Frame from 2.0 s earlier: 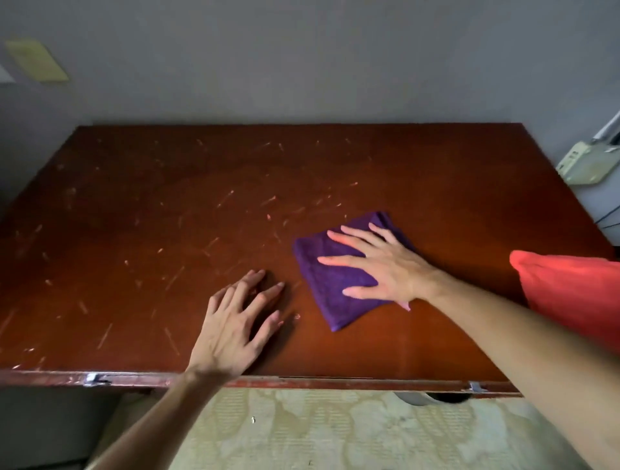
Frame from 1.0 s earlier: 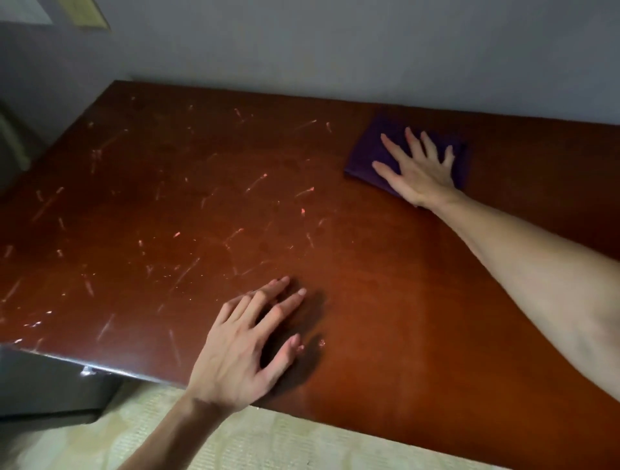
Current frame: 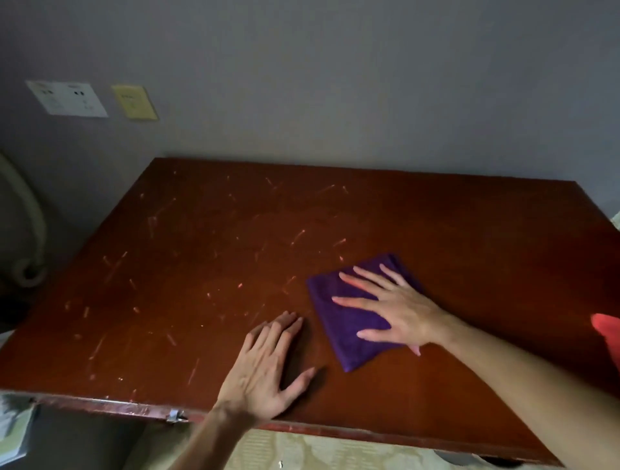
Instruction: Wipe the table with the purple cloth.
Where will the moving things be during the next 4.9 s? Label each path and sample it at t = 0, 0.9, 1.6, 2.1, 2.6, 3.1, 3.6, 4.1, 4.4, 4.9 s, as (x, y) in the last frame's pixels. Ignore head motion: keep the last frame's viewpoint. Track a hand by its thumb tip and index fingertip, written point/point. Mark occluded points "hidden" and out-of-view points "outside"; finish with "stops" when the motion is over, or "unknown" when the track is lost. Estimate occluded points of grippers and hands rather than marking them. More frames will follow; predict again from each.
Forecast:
purple cloth: (366, 308) (354, 194) (278, 392) (275, 298) (281, 203) (287, 182) (251, 260) (187, 359) (206, 271) (225, 191)
left hand: (313, 368)/(301, 322) (307, 360)/(302, 319) (192, 371)/(193, 347) (195, 351)/(203, 320) (199, 349)/(207, 318) (191, 342)/(206, 316) (177, 338)/(181, 321) (118, 342)/(131, 320) (107, 340)/(131, 315) (113, 339)/(135, 309)
right hand: (359, 336)/(337, 298) (331, 199)/(337, 182) (243, 424)/(242, 365) (265, 321)/(247, 287) (265, 212)/(260, 193) (265, 189)/(272, 173) (226, 273)/(231, 244) (158, 384)/(157, 337) (196, 288)/(186, 259) (210, 198)/(208, 182)

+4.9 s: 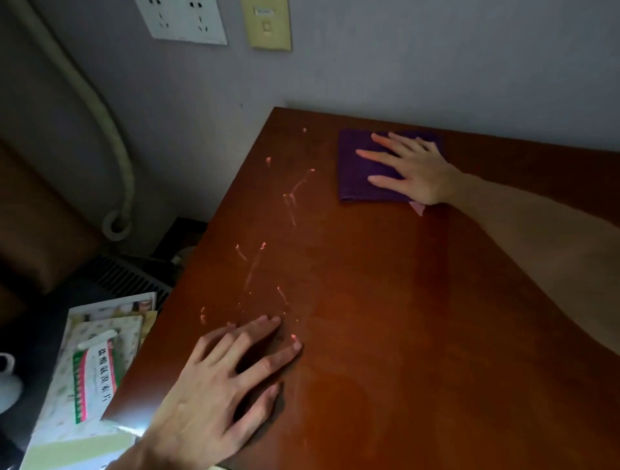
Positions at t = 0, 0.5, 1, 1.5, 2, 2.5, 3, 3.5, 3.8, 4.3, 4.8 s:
purple cloth: (389, 167) (388, 187) (268, 409) (272, 270) (301, 141) (298, 168) (202, 376) (214, 380) (180, 274) (216, 332) (206, 391)
left hand: (277, 387)/(298, 341) (276, 387)/(294, 341) (192, 360)/(201, 335) (196, 358)/(209, 316) (208, 370)/(223, 321) (202, 359)/(214, 316) (144, 311)/(165, 289) (210, 299)/(219, 280) (126, 261)/(133, 248) (126, 430)/(156, 378) (132, 346)/(151, 327)
right hand: (372, 176)/(360, 150) (351, 196)/(363, 165) (211, 447)/(224, 366) (260, 290)/(239, 252) (280, 147)/(280, 126) (266, 181)/(280, 152) (167, 375)/(186, 329) (255, 335)/(279, 316) (238, 273)/(251, 260) (183, 390)/(215, 371) (153, 403)/(172, 336)

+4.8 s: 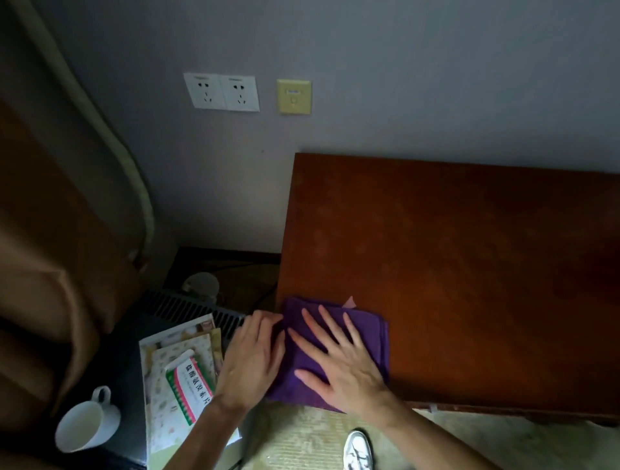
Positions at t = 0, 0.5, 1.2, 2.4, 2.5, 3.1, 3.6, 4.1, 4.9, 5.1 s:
purple cloth: (329, 355) (330, 241) (345, 181) (404, 209) (405, 198) (429, 248) (481, 321) (470, 200) (517, 294) (553, 357)
left hand: (282, 334)/(283, 322) (302, 302)/(298, 291) (324, 296)/(322, 278) (374, 301)/(369, 276) (375, 300)/(369, 275) (375, 301)/(372, 273) (430, 290)/(417, 267) (445, 300)/(445, 275) (447, 299)/(446, 273) (455, 303)/(450, 278)
right hand: (297, 369)/(293, 327) (316, 252)/(300, 231) (326, 181)/(328, 163) (390, 212)/(379, 193) (389, 203)/(380, 184) (410, 248)/(410, 224) (466, 329)/(445, 299) (457, 201)/(444, 184) (492, 290)/(493, 260) (522, 377)/(522, 327)

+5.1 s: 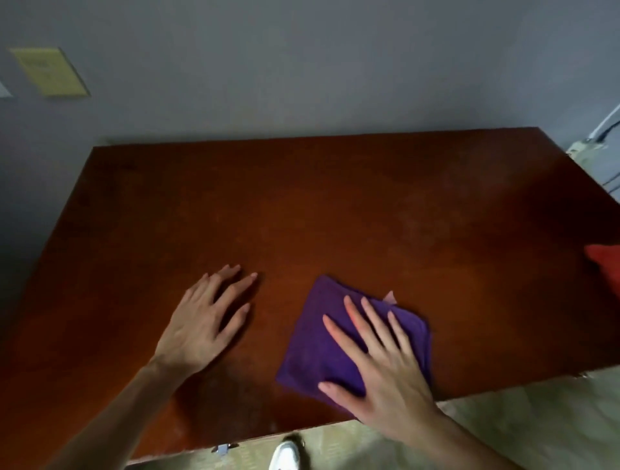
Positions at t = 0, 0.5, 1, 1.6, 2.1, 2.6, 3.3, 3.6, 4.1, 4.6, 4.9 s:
purple cloth: (356, 349) (365, 219) (372, 156) (435, 302) (438, 233) (430, 155) (511, 330) (513, 289) (479, 166) (494, 190) (542, 283)
left hand: (247, 304)/(252, 273) (313, 274)/(307, 246) (316, 280)/(311, 247) (331, 281)/(322, 256) (371, 267)/(362, 241) (376, 269)/(373, 240) (385, 271)/(370, 249) (456, 279)/(437, 255) (453, 279)/(446, 250) (460, 274)/(454, 246) (462, 276)/(450, 249)
right hand: (321, 384)/(327, 317) (353, 223)/(336, 199) (351, 154)/(357, 136) (406, 319)/(410, 269) (430, 250)/(412, 218) (410, 148)/(419, 134) (488, 336)/(488, 291) (504, 303)/(481, 266) (466, 164)/(459, 148) (477, 182)/(485, 164) (530, 286)/(532, 254)

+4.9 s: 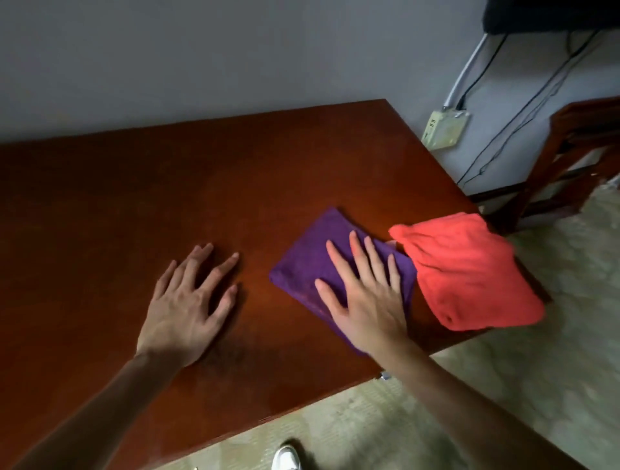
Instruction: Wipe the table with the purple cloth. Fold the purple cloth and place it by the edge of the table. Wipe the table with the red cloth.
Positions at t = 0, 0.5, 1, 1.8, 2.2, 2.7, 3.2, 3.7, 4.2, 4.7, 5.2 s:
purple cloth: (344, 277) (338, 202) (365, 129) (360, 175) (308, 139) (321, 245) (340, 311) (331, 310) stops
red cloth: (467, 271) (467, 271) (467, 271) (467, 271) (467, 271) (467, 271) (467, 271) (480, 265) (412, 186) (363, 114) (357, 155)
left hand: (232, 287)/(233, 253) (245, 275)/(243, 251) (294, 207)/(297, 182) (259, 246)/(262, 227) (259, 241)/(263, 220) (232, 253)/(229, 239) (323, 315)/(313, 292) (321, 269)/(310, 253) (318, 228)/(321, 208) (298, 228)/(304, 208) (299, 221)/(306, 206)
right hand: (322, 284)/(333, 245) (324, 201)/(315, 174) (347, 114)/(353, 100) (325, 166)/(336, 141) (286, 139)/(285, 117) (312, 264)/(299, 223) (345, 344)/(328, 276) (457, 292)/(442, 252) (402, 213)/(380, 183) (350, 121)/(336, 106) (330, 165)/(330, 144)

